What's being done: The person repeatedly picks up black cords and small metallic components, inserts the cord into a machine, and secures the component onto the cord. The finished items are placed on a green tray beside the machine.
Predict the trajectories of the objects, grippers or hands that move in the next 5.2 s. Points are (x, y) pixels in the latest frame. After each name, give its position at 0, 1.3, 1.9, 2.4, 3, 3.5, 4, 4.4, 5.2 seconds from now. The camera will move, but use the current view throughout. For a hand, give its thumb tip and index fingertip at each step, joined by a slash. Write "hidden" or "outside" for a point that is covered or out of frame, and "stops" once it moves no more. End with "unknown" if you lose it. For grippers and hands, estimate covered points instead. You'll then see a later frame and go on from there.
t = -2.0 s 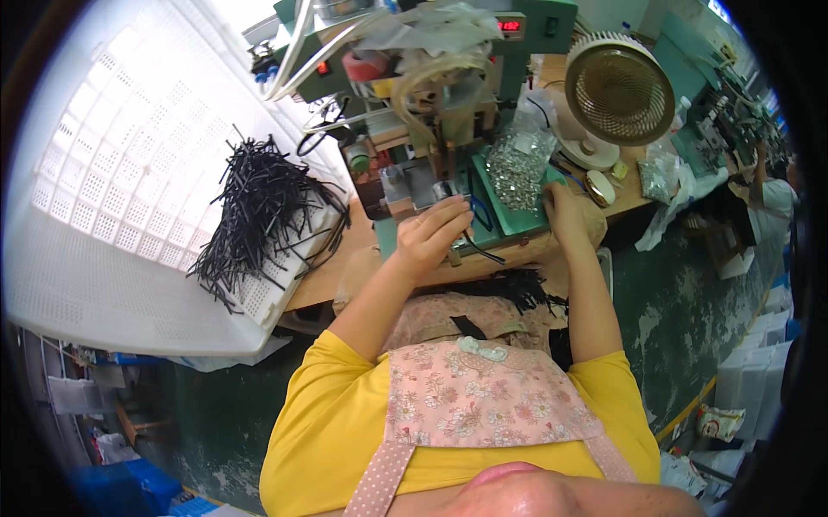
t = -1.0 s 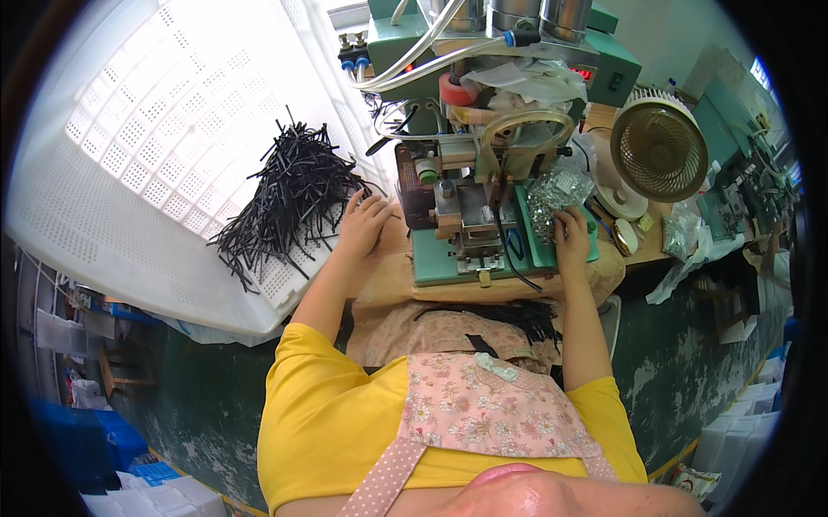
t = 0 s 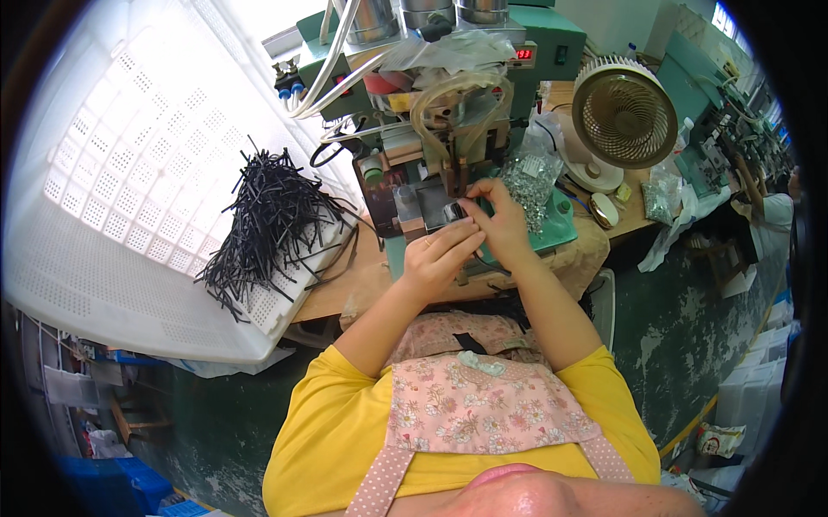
black cord: hidden (365, 230) (338, 213) (482, 264) (486, 265) (482, 258) (482, 258) (482, 258) hidden
black cord: hidden hidden hidden hidden hidden hidden hidden (358, 250) (481, 269)
left hand: (466, 247)/(477, 233) (355, 233)/(357, 225) (342, 224)/(343, 219) (466, 248)/(478, 236) (471, 253)/(481, 239) (375, 233)/(367, 224) (368, 251)/(372, 239) (348, 243)/(356, 229) (475, 248)/(477, 236)
right hand: (469, 202)/(476, 192) (525, 206)/(523, 199) (481, 203)/(482, 194) (476, 200)/(483, 189) (543, 224)/(542, 217) (539, 209)/(537, 203) (525, 206)/(525, 200) (482, 199)/(483, 191) (550, 199)/(553, 191)

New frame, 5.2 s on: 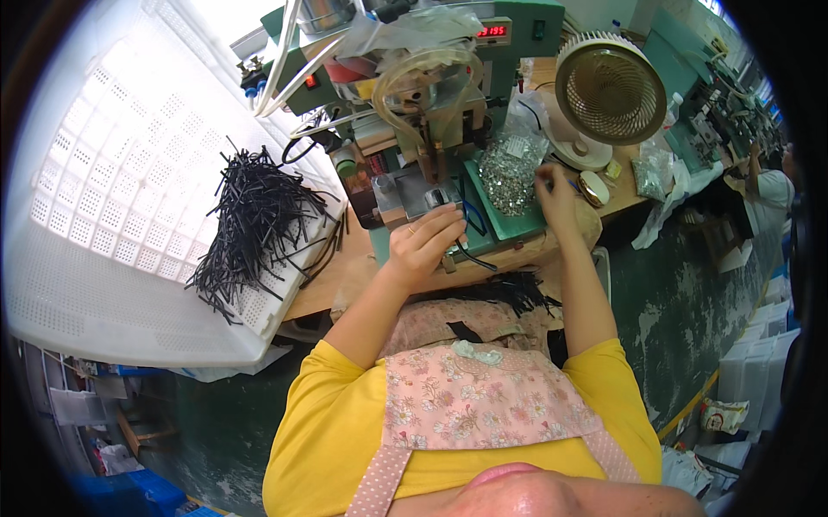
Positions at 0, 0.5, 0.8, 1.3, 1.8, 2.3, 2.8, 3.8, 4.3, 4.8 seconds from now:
black cord: hidden hidden hidden hidden (320, 241) (303, 200) (336, 167) (469, 253) (470, 242) (470, 242)
left hand: (460, 234)/(462, 222) (416, 239)/(417, 226) (353, 221)/(346, 222) (354, 236)/(350, 228) (337, 257)/(332, 254) (318, 214)/(320, 211) (349, 173)/(361, 164) (456, 232)/(462, 219) (353, 231)/(347, 218) (353, 250)/(355, 239)
right hand: (537, 179)/(539, 171) (535, 200)/(532, 194) (537, 202)/(535, 194) (535, 202)/(532, 198) (507, 187)/(506, 181) (472, 182)/(470, 174) (438, 190)/(451, 178) (538, 197)/(537, 190) (534, 195)/(533, 191) (516, 189)/(514, 182)

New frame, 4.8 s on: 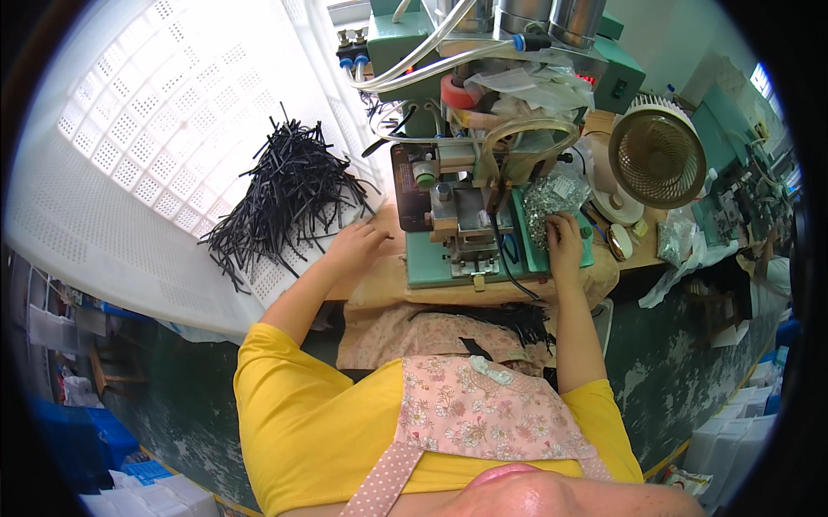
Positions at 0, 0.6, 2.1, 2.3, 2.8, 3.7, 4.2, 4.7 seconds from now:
black cord: (382, 235) (345, 236) (502, 267) (502, 267) (502, 267) hidden hidden hidden
black cord: hidden hidden (348, 234) (349, 235) (361, 232) (504, 278) (504, 269) (504, 269)
black cord: hidden hidden hidden hidden hidden (353, 254) (353, 254) (373, 241)
left hand: (382, 247)/(386, 237) (369, 244)/(385, 238) (369, 253)/(363, 249) (353, 251)/(349, 248) (352, 213)/(350, 211) (496, 257)/(508, 245) (468, 255)/(476, 238) (365, 245)/(362, 240)
right hand: (551, 226)/(551, 219) (512, 214)/(515, 205) (548, 222)/(548, 216) (548, 223)/(548, 215) (540, 224)/(542, 218) (558, 212)/(565, 204) (561, 247)/(562, 242) (545, 223)/(543, 217)

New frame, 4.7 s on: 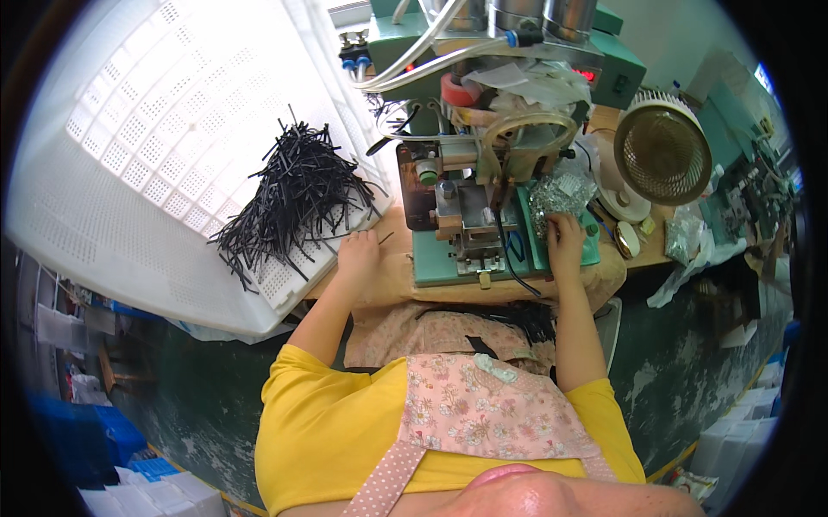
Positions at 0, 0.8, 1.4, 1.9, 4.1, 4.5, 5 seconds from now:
black cord: (380, 240) (386, 193) (518, 276) (515, 276) hidden hidden hidden
black cord: hidden hidden hidden hidden (418, 161) (474, 224) (517, 280)
left hand: (372, 245)/(369, 240) (391, 201)/(400, 193) (503, 257)/(514, 245) (493, 262)/(504, 248) (428, 171)/(441, 167) (476, 232)/(488, 223) (501, 255)/(511, 244)
right hand: (551, 221)/(550, 216) (516, 212)/(519, 203) (557, 204)/(565, 197) (563, 249)/(565, 242) (494, 208)/(505, 201) (498, 208)/(510, 198) (567, 239)/(574, 231)

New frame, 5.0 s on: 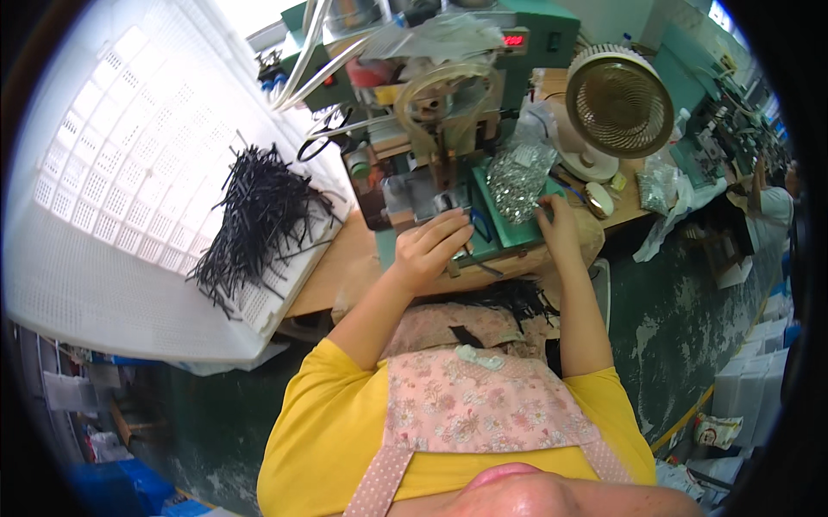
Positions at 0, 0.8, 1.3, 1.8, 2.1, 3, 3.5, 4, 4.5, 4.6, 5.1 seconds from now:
pile of black cords: (257, 218) (257, 218) (257, 218) (257, 218) (257, 218) (257, 218) (247, 205) (263, 202) (281, 206) stops
black cord: hidden hidden (330, 215) (416, 237) (479, 254) (477, 249) (477, 249) (477, 249) hidden hidden hidden
left hand: (462, 241)/(469, 228) (307, 251)/(307, 249) (334, 218)/(332, 209) (378, 220)/(381, 205) (463, 240)/(471, 225) (329, 158)/(288, 147) (249, 129)/(234, 131) (257, 170)/(250, 177) (329, 186)/(308, 175) (319, 191)/(302, 178) (324, 298)/(329, 285)
right hand: (535, 210)/(540, 201) (518, 191)/(515, 185) (509, 197)/(509, 190) (454, 198)/(460, 186) (466, 190)/(474, 180) (543, 209)/(545, 206) (542, 204)/(544, 200) (524, 203)/(522, 195) stops

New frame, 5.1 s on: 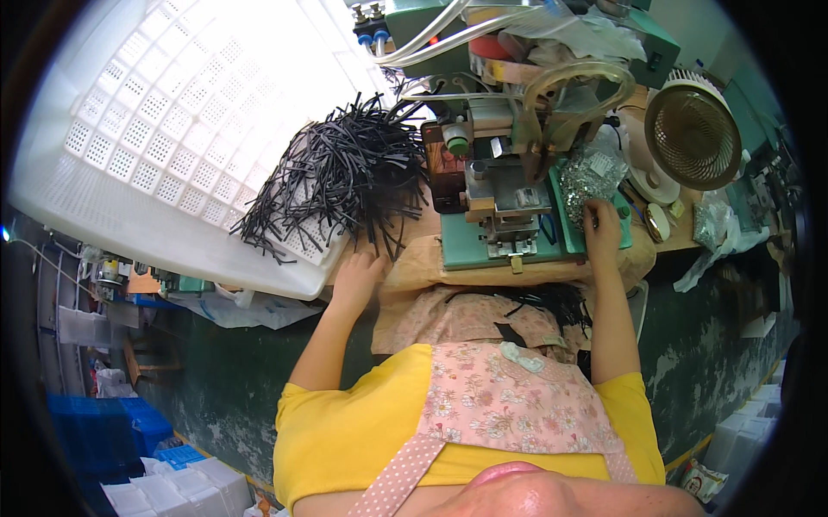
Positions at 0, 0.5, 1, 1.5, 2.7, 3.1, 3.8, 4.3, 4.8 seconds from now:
black cord: hidden hidden (430, 188) (531, 286) (544, 252) (544, 252) (544, 252) hidden hidden
black cord: hidden hidden hidden hidden hidden hidden (330, 132) (544, 250) (540, 263)
left hand: (373, 271)/(380, 259) (358, 255)/(365, 246) (449, 172)/(455, 163) (514, 210)/(536, 226) (335, 161)/(319, 150) (382, 162)/(371, 138) (340, 132)/(340, 119) (531, 232)/(547, 218) (537, 237)/(548, 226)
right hand: (587, 209)/(589, 204) (587, 211)/(588, 206) (548, 194)/(552, 185) (531, 188)/(543, 178) (594, 206)/(596, 199) (588, 204)/(589, 197) (539, 192)/(542, 181) (570, 188)/(580, 180) (611, 212)/(614, 202)

